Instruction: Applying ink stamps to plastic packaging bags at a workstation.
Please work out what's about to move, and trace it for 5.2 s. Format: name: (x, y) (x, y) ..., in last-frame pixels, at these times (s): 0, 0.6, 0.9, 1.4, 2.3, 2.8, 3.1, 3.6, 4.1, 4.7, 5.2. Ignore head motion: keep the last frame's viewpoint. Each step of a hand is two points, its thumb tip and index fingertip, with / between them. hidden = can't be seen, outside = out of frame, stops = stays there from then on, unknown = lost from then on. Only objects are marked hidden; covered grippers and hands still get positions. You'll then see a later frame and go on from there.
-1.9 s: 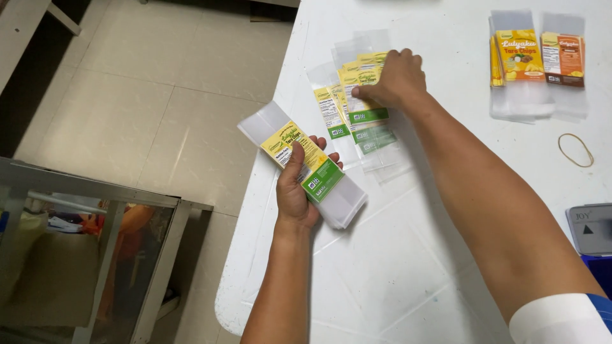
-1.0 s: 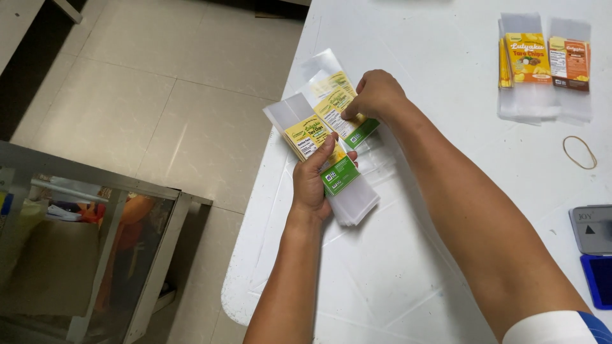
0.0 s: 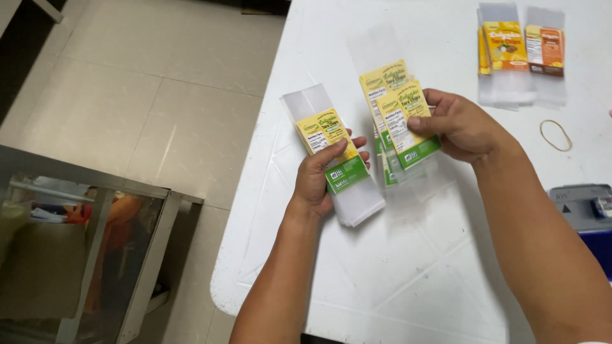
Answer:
stack of green-and-yellow labelled bags: (332, 154) (363, 175) (356, 167) (360, 169) (406, 181) (406, 178) (417, 180) (424, 179) (427, 175) (415, 178) (420, 171)
loose bunch of green-and-yellow labelled bags: (400, 119) (408, 161) (412, 163) (426, 158) hidden hidden hidden hidden hidden hidden hidden
left hand: (349, 143)/(351, 133) (393, 182)/(386, 156) (388, 178)/(380, 155) (392, 182)/(384, 156) (427, 192)/(418, 166) (368, 181)/(352, 130) (371, 169)/(360, 131) (367, 181)/(371, 129) (365, 181)/(376, 133) (352, 175)/(371, 146) (345, 152)/(309, 114)
right hand: (403, 124)/(400, 106) (414, 161)/(417, 148) (418, 164)/(420, 152) (426, 160)/(424, 143) (416, 210)/(410, 173) (439, 195)/(437, 165) (479, 213)/(482, 165) (479, 213)/(490, 161) (482, 210)/(507, 157) (460, 195)/(469, 184) (453, 197)/(437, 173)

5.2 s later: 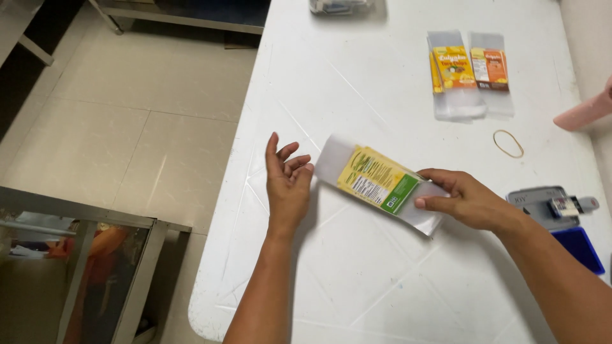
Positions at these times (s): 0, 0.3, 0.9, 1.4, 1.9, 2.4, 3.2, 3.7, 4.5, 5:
stack of green-and-yellow labelled bags: (379, 183) (362, 96) (309, 52) (304, 63) stops
stack of orange-and-yellow labelled bags: (452, 73) (452, 73) (452, 73) (452, 73) (455, 76) (446, 75) (444, 72) (446, 72) (426, 247) (427, 244)
left hand: (309, 170)/(274, 137) (300, 165)/(274, 143) (303, 167)/(283, 145) (306, 170)/(289, 149) (313, 175)/(299, 152) (314, 174)/(300, 152) (314, 170)/(304, 152) (314, 175)/(300, 152) (389, 247)/(409, 209) (392, 239)/(406, 226)
right hand: (410, 205)/(396, 184) (389, 132)/(388, 109) (305, 71)/(314, 78) (356, 118)/(368, 114) (452, 98)/(489, 89) (428, 90)/(467, 77) (427, 94)/(468, 77) (428, 100)/(472, 74) (481, 282)/(495, 247) (496, 290)/(507, 280)

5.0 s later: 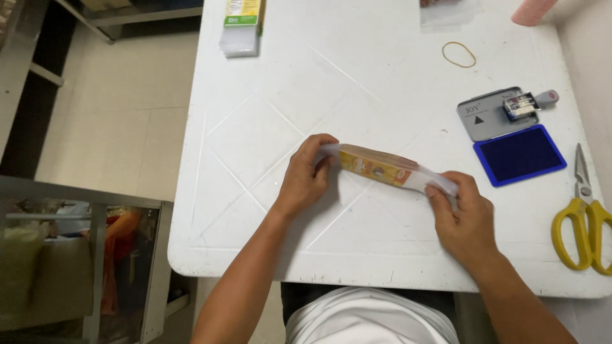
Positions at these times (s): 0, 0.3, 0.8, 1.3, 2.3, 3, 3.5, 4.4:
stack of orange-and-yellow labelled bags: (379, 166) (376, 182) (365, 176) (364, 176) (329, 172) stops
grey date stamp with red tip: (529, 104) (529, 104) (529, 104) (529, 104) (534, 101) (495, 122) (497, 128) (444, 142)
blue ink pad with grey lid: (509, 136) (509, 136) (509, 136) (509, 136) (509, 136) (503, 141) (456, 144) (478, 143)
left hand: (329, 161)/(337, 145) (326, 149)/(343, 137) (347, 145)/(324, 129) (350, 167)/(341, 157) (315, 166)/(308, 167) stops
right hand: (435, 192)/(445, 180) (410, 242)/(396, 232) (389, 225)/(372, 222) (385, 221)/(394, 185) (539, 93)/(556, 90) (497, 118)/(508, 115) (502, 127)/(503, 116) (459, 146)/(453, 136)

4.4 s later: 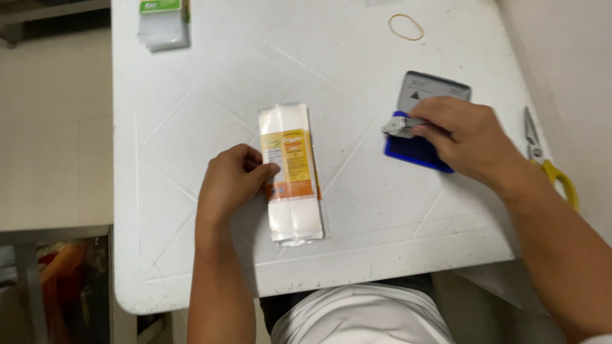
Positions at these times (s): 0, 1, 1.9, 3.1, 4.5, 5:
grey date stamp with red tip: (404, 125) (458, 138) (389, 167) (356, 177) (463, 123) (481, 120)
orange-and-yellow labelled bag: hidden (288, 152) (373, 159) (371, 163) (372, 162) (336, 48)
left hand: (273, 168)/(263, 171) (278, 157)/(253, 111) (353, 163)/(359, 143) (348, 160)/(353, 145) (350, 156)/(357, 141) (314, 31)/(320, 21)
right hand: (419, 128)/(411, 118) (462, 138)/(461, 126) (398, 170)/(400, 149) (365, 177)/(361, 165) (467, 124)/(488, 99) (475, 131)/(496, 105)

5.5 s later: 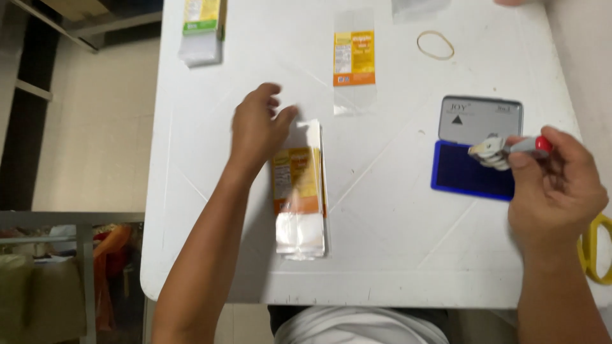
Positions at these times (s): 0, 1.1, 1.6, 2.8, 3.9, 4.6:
grey date stamp with red tip: (507, 150) (487, 161) (428, 186) (362, 201) (505, 186) (495, 207)
orange-and-yellow labelled bag: hidden (340, 175) (380, 175) (379, 185) (380, 187) (363, 59)
left hand: (293, 108)/(279, 91) (323, 187)/(327, 173) (359, 199)/(367, 169) (357, 187)/(362, 176) (356, 189)/(361, 177) (342, 45)/(336, 38)
right hand: (514, 152)/(542, 131) (490, 159)/(502, 144) (431, 194)/(440, 170) (367, 203)/(363, 190) (515, 189)/(542, 170) (499, 217)/(524, 190)

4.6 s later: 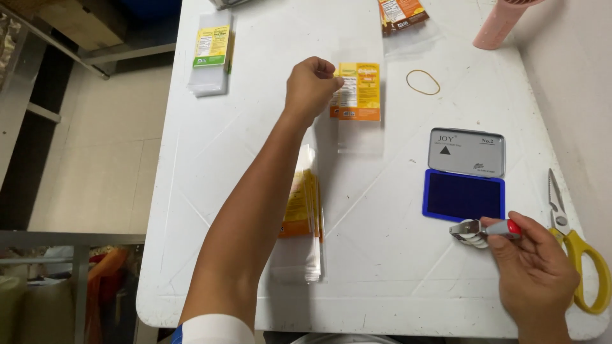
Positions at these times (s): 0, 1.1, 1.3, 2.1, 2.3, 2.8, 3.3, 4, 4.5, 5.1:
stack of orange-and-yellow labelled bags: (302, 206) (302, 206) (302, 206) (302, 206) (302, 206) (302, 206) (302, 206) (288, 208) (280, 214) (280, 214)
grey date stamp with red tip: (484, 231) (489, 231) (487, 230) (487, 230) (488, 232) (490, 229) (488, 231) (493, 225) (481, 183) (473, 186)
orange-and-yellow labelled bag: hidden hidden hidden hidden hidden hidden hidden hidden (328, 201) (371, 212)
plastic-wrapped pack of white bags: hidden (192, 272) (192, 272) (192, 272) (192, 272) (206, 267) (192, 221) (189, 207) stops
left hand: (339, 80)/(334, 74) (248, 228)/(246, 226) (262, 236)/(254, 226) (297, 332)/(292, 273) (200, 290)/(190, 252) (145, 284)/(140, 306) (118, 256)/(136, 269) (285, 211)/(262, 189) (321, 218)/(321, 214) (377, 276)/(365, 232)
right hand: (488, 241)/(509, 215) (497, 233)/(518, 214) (492, 233)/(513, 214) (494, 231)/(513, 212) (499, 233)/(519, 215) (499, 231)/(518, 212) (496, 234)/(515, 213) (506, 227)/(523, 208) (488, 185)/(496, 166) (479, 184)/(485, 173)

